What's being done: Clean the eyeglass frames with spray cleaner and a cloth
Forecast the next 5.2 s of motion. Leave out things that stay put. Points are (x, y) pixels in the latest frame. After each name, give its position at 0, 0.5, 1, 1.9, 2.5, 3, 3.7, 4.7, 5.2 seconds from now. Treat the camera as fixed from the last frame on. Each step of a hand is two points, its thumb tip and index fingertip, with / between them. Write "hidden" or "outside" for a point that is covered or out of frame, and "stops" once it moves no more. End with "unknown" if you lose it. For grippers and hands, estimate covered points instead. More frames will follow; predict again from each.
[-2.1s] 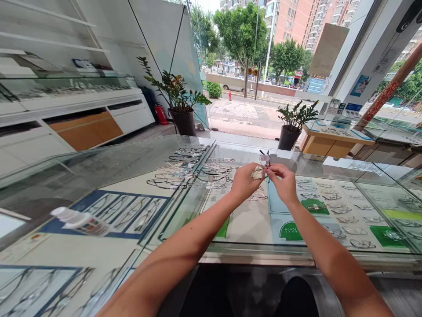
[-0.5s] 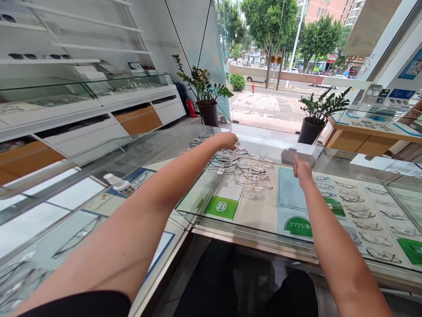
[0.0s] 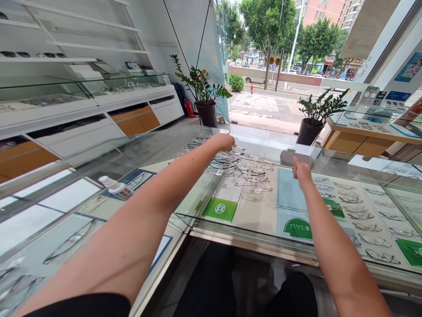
rose-gold wire eyeglasses: hidden (235, 147) (240, 134) (224, 196) (225, 201) (230, 196) (222, 197) stops
beige cleaning cloth: (233, 145) (235, 142) (234, 132) (201, 203) (181, 216) (181, 210) (181, 205) (170, 219) (167, 216)
left hand: (227, 152)/(231, 148) (231, 147)/(234, 144) (234, 138)/(233, 136) (228, 187)/(222, 188) (231, 194)/(225, 194) (233, 195)/(229, 195) (231, 190)/(229, 191) (234, 183)/(232, 185) (229, 184)/(228, 184)
right hand: (291, 155)/(302, 168) (290, 155)/(301, 169) (291, 154)/(299, 169) (290, 228)/(293, 240) (287, 248)/(290, 230) (294, 230)/(312, 234) (295, 228)/(309, 234) (294, 229)/(313, 232) (228, 194)/(231, 195)

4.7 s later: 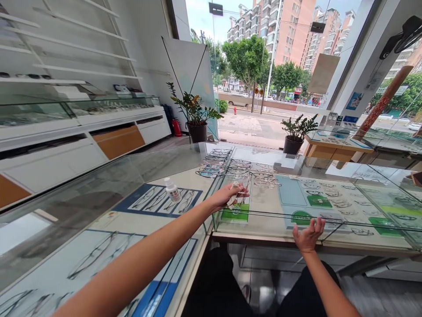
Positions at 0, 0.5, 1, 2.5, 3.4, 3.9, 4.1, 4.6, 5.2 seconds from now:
rose-gold wire eyeglasses: (239, 198) (239, 196) (243, 197) (244, 193) (253, 189) (254, 188) (255, 188) (251, 188) (251, 193)
beige cleaning cloth: (234, 195) (236, 191) (240, 186) (239, 189) (240, 195) stops
small white spray bottle: (173, 191) (173, 191) (173, 191) (173, 191) (173, 191) (172, 190) (182, 187) (227, 191) (235, 190)
left hand: (247, 185)/(243, 189) (244, 186)/(239, 189) (248, 196)/(244, 193) (248, 195)/(245, 189) (244, 193)/(242, 180) (186, 192)/(171, 182) (191, 188)/(187, 186) (223, 170)/(228, 193) (243, 188)/(238, 193)
right hand: (296, 223)/(312, 219) (244, 195)/(244, 196) (249, 192)/(250, 197) (244, 200)/(244, 189) (251, 190)/(251, 182) (250, 189)/(249, 182) (250, 188)/(249, 182) (248, 191)/(246, 187) (250, 194)/(243, 199)

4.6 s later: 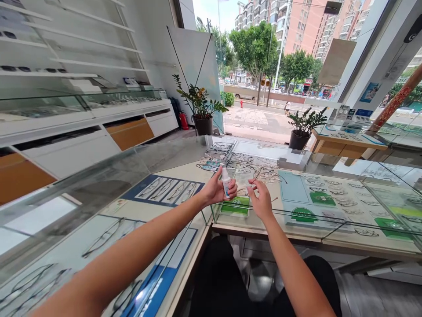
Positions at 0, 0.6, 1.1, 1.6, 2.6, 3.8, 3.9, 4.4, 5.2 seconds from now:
rose-gold wire eyeglasses: (251, 182) (252, 187) (248, 190) (251, 190) (251, 190) (252, 188) (252, 188) (253, 188) (251, 194)
beige cleaning cloth: (240, 189) (240, 189) (240, 189) (240, 189) (240, 189) (231, 187) (233, 191) (233, 188) (239, 195)
small white spray bottle: (226, 184) (235, 184) (236, 186) (237, 187) hidden (193, 169) stops
left hand: (223, 163)/(229, 187) (243, 181)/(238, 187) (244, 186)/(239, 186) (243, 188)/(238, 185) (207, 166)/(194, 153) (243, 186)/(238, 194) (244, 188)/(237, 196) (240, 176)/(236, 186) (252, 199)/(252, 194)
right hand: (249, 185)/(247, 181) (250, 188)/(243, 193) (248, 191)/(241, 194) (253, 186)/(243, 188) stops

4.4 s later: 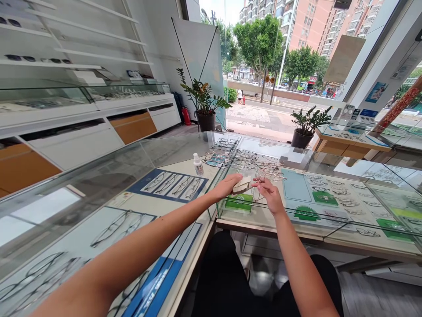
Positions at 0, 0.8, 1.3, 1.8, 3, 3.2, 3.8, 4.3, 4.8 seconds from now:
rose-gold wire eyeglasses: (256, 186) (255, 192) stops
beige cleaning cloth: (242, 185) (249, 194) stops
left hand: (244, 173)/(240, 184) (256, 197)/(256, 192) (254, 198)/(254, 195) (255, 202)/(251, 196) (259, 199)/(254, 199) stops

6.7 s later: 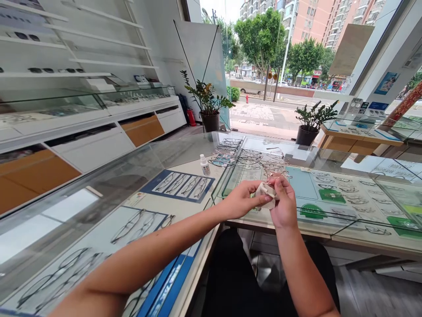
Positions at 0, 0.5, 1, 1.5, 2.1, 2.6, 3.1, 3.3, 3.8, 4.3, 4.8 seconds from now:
rose-gold wire eyeglasses: (270, 189) (278, 206) (279, 205) (280, 197) (273, 202) (267, 211) (264, 207) (266, 206) (265, 205) (273, 196) (271, 202)
beige cleaning cloth: (265, 194) (272, 217) (268, 216) (265, 202) (269, 196) (266, 203) (262, 203) (262, 205) (261, 205) (241, 193) (251, 197)
left hand: (277, 201)/(268, 202) (283, 209)/(275, 221) (284, 218)/(274, 217) (269, 181)/(263, 196) (267, 178)/(270, 190) (275, 205)/(269, 197) (274, 200)/(266, 198) (270, 189)/(262, 197) (268, 182)/(261, 194) (257, 174)/(248, 183) (272, 204)/(273, 182)
right hand: (276, 178)/(269, 186) (286, 204)/(279, 204) (282, 204)/(275, 205) (290, 201)/(284, 206) (275, 202)/(270, 205) (267, 205)/(263, 210) (263, 206)/(257, 213) (265, 205)/(259, 212) (264, 204)/(258, 211) (278, 200)/(273, 209) (277, 200)/(274, 212)

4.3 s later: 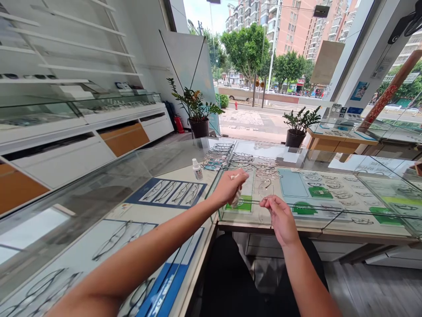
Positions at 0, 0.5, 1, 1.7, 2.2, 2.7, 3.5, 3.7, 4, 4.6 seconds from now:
rose-gold wire eyeglasses: (266, 195) (264, 200) (263, 201) (271, 194) (270, 194) (264, 194) (258, 195) (259, 194) (258, 188) (257, 140)
beige cleaning cloth: (235, 194) (244, 198) (244, 202) (234, 209) (234, 210) (236, 209) (234, 206) (229, 203) (229, 203) (230, 208)
left hand: (249, 175)/(241, 184) (265, 202)/(265, 182) (261, 200)/(262, 183) (261, 191)/(260, 192) (261, 192)/(254, 190) (259, 186)/(249, 185) (250, 176)/(243, 178) (242, 174)/(237, 177) (240, 180)/(235, 183) (242, 182)/(237, 186)
right hand: (270, 197)/(266, 207) (269, 197)/(267, 210) (266, 197)/(263, 206) (277, 193)/(271, 200) (277, 195)/(271, 201) (269, 193)/(265, 199) (262, 194)/(261, 201) (262, 191)/(261, 198) (262, 183)/(261, 191) (257, 138)/(259, 141)

